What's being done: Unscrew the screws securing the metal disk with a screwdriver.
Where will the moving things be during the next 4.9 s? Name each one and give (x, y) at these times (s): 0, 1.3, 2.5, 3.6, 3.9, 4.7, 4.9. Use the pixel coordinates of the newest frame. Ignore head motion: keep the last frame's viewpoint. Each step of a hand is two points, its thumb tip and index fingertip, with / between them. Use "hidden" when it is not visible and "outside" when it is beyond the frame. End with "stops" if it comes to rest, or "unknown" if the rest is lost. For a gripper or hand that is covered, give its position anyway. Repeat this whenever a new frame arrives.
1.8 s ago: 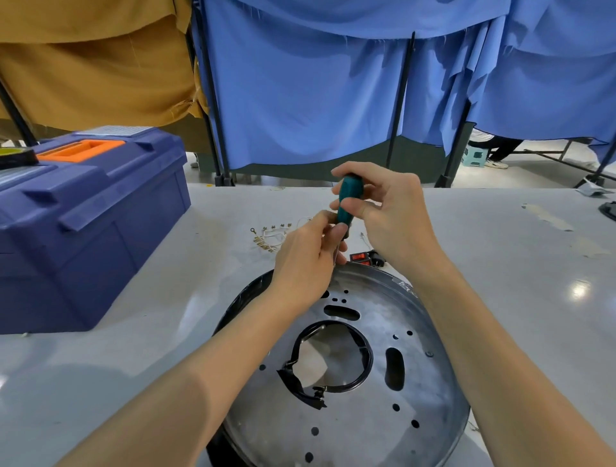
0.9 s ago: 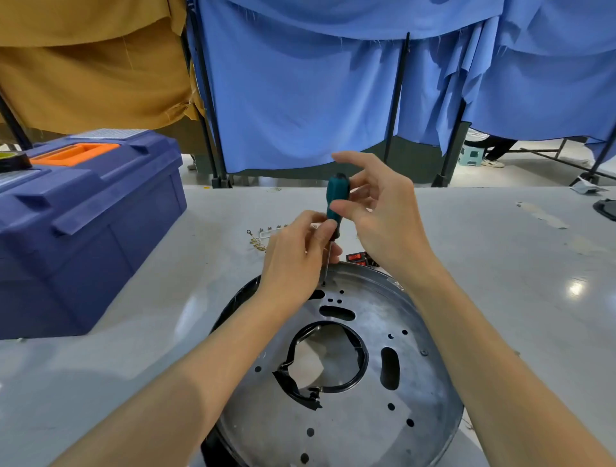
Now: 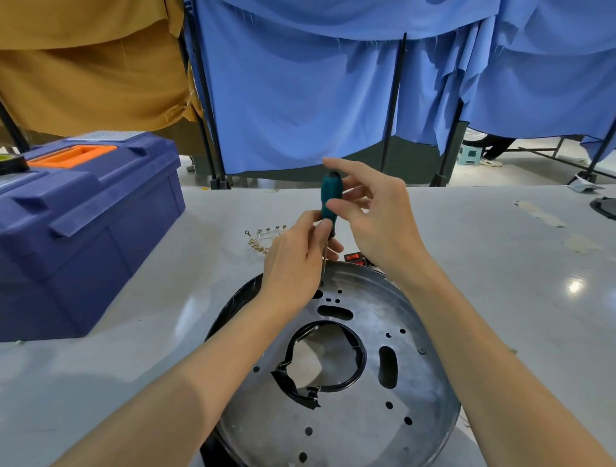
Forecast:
left hand: (328, 219)/(334, 222) (327, 223)/(335, 230) (327, 223)/(333, 226) (327, 223)/(335, 229) (328, 221)/(334, 226) (343, 238)/(322, 231) (327, 222)/(333, 225)
right hand: (332, 201)/(323, 162) (335, 202)/(321, 171) (337, 202)/(323, 168) (317, 200)/(321, 169) (324, 201)/(316, 174) (316, 206)/(307, 177) (333, 199)/(319, 168)

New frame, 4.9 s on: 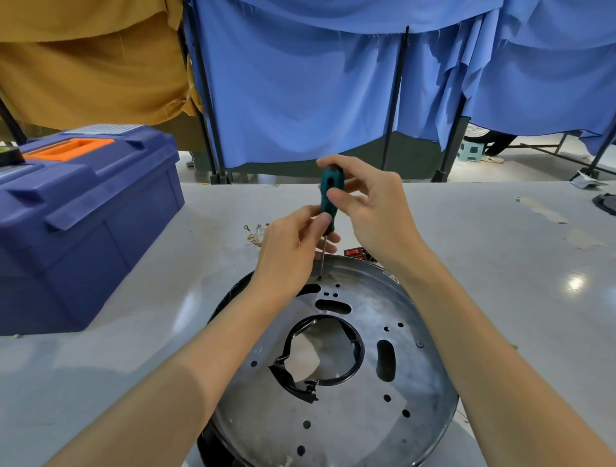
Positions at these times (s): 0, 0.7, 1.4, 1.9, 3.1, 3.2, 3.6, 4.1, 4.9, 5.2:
left hand: (327, 216)/(332, 219) (328, 220)/(333, 221) (339, 221)/(330, 223) (333, 216)/(329, 221) (342, 224)/(322, 226) (336, 215)/(333, 221) (339, 223)/(330, 223) (328, 216)/(335, 218) (333, 216)/(331, 221) (343, 226)/(321, 227)
right hand: (333, 193)/(318, 161) (312, 198)/(317, 169) (334, 196)/(321, 167) (333, 192)/(317, 170) (313, 194)/(317, 157) (327, 195)/(323, 164) (330, 196)/(324, 162) (327, 196)/(328, 166) (324, 193)/(321, 159) (311, 194)/(310, 166)

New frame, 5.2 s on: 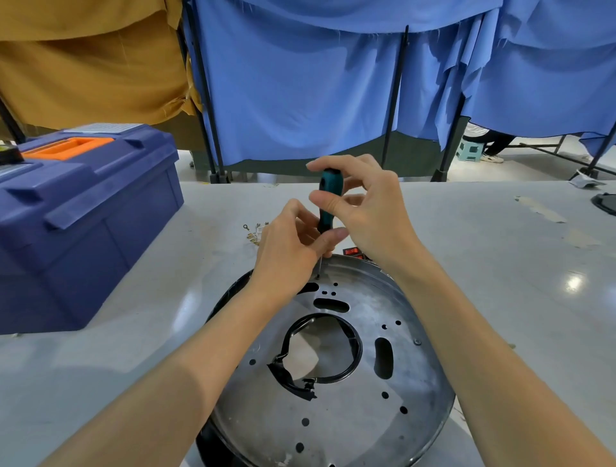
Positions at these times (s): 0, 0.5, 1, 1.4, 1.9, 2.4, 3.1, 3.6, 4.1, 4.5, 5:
left hand: (342, 225)/(320, 226) (332, 213)/(328, 221) (322, 215)/(334, 221) (322, 218)/(331, 223) (339, 222)/(325, 222) (332, 215)/(332, 222) (338, 221)/(326, 221) (335, 218)/(332, 218) (325, 215)/(332, 224) (326, 215)/(334, 222) (321, 217)/(334, 224)
right hand: (310, 193)/(309, 164) (327, 191)/(321, 155) (331, 192)/(321, 164) (336, 192)/(325, 165) (312, 190)/(312, 167) (318, 190)/(318, 157) (310, 188)/(314, 159) (314, 188)/(319, 154) (333, 187)/(327, 159) (335, 195)/(324, 160) (334, 187)/(321, 164)

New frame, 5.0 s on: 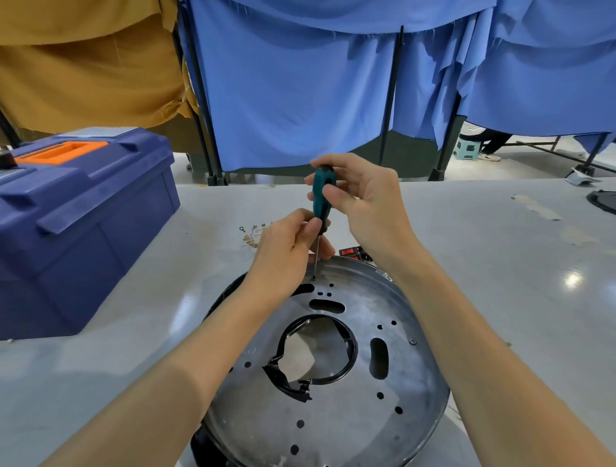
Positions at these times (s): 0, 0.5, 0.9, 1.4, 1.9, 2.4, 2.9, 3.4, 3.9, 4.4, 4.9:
teal-handled screwdriver: (321, 206) (317, 207) (317, 209) (318, 207) (324, 203) (363, 202) (349, 261) stops
left hand: (315, 218)/(328, 225) (330, 221)/(326, 215) (334, 224)/(328, 209) (336, 226)/(319, 224) (331, 237)/(309, 233) (299, 265)/(316, 259) (312, 287)/(317, 270) (297, 270)/(309, 269) (301, 274)/(318, 270) (306, 272)/(324, 269) (311, 269)/(317, 261)
right hand: (327, 188)/(314, 166) (302, 193)/(301, 160) (302, 193)/(301, 164) (311, 194)/(309, 155) (328, 188)/(320, 159) (333, 222)/(342, 211) (339, 288)/(329, 269) (337, 289)/(340, 279) (343, 283)/(336, 278) (350, 278)/(343, 279) (344, 281)/(346, 282)

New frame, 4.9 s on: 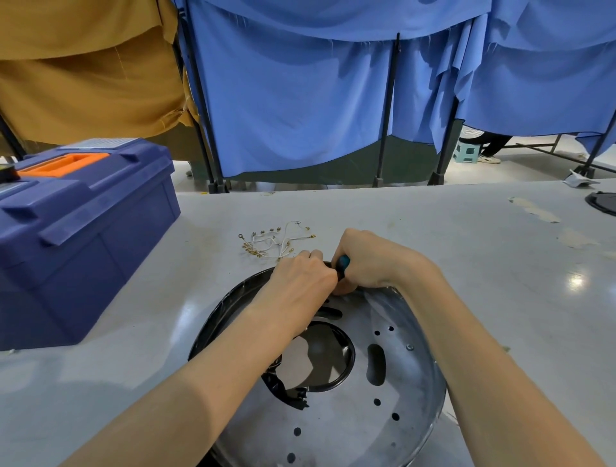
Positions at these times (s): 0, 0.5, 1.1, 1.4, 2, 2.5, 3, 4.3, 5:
teal-handled screwdriver: (345, 263) (344, 262) (348, 260) (360, 230) (399, 246) (401, 244) (387, 263) (379, 250) (377, 251)
perforated metal disk with black base: (322, 371) (323, 370) (323, 369) (323, 369) (322, 369) (322, 370) (313, 370) (335, 370) (317, 366)
long silver screw: hidden hidden (319, 255) (326, 253) (383, 266) hidden hidden hidden hidden
left hand: (309, 276)/(315, 268) (305, 272)/(310, 268) (298, 246)/(312, 240) (308, 240)/(319, 241) (312, 262)/(309, 253) (312, 264)/(305, 259) (287, 272)/(274, 269) (320, 273)/(304, 272) (309, 268)/(293, 271)
right hand: (342, 287)/(344, 288) (340, 286)/(340, 285) (328, 284)/(328, 281) (332, 256)/(333, 252) (392, 268)/(398, 262) (379, 263)/(397, 265) (372, 295)/(388, 286) (364, 274)/(370, 274) (351, 272)/(368, 267)

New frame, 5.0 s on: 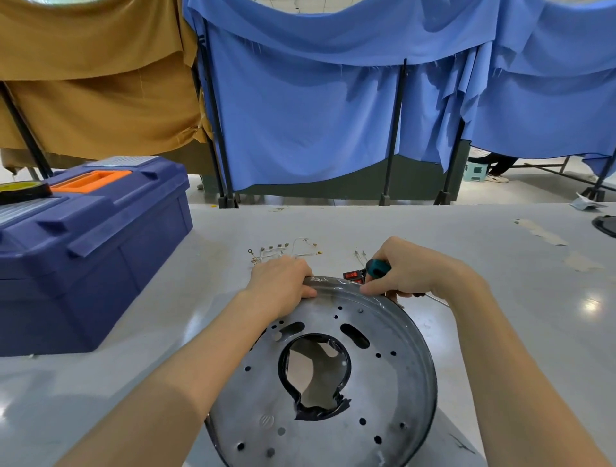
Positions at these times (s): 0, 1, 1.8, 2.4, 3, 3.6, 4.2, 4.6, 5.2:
teal-handled screwdriver: (381, 270) (377, 273) (365, 226) (355, 238) (341, 241) (340, 236) (341, 238) (335, 235) (336, 232)
perforated metal disk with black base: (321, 381) (342, 384) (335, 384) stops
left hand: (315, 284)/(299, 287) (312, 302)/(294, 287) (307, 297)/(293, 298) (301, 298)/(288, 290) (310, 299)/(309, 282) (347, 249)/(342, 244) (350, 255)/(331, 258) (341, 247)/(340, 238) (331, 242)/(340, 247)
right hand: (356, 290)/(372, 286) (354, 296)/(372, 291) (358, 192)/(363, 223) (344, 208)/(350, 230) (321, 222)/(335, 230) (323, 214)/(342, 200) (316, 219)/(333, 207) (327, 216)/(327, 181) (343, 225)/(325, 199)

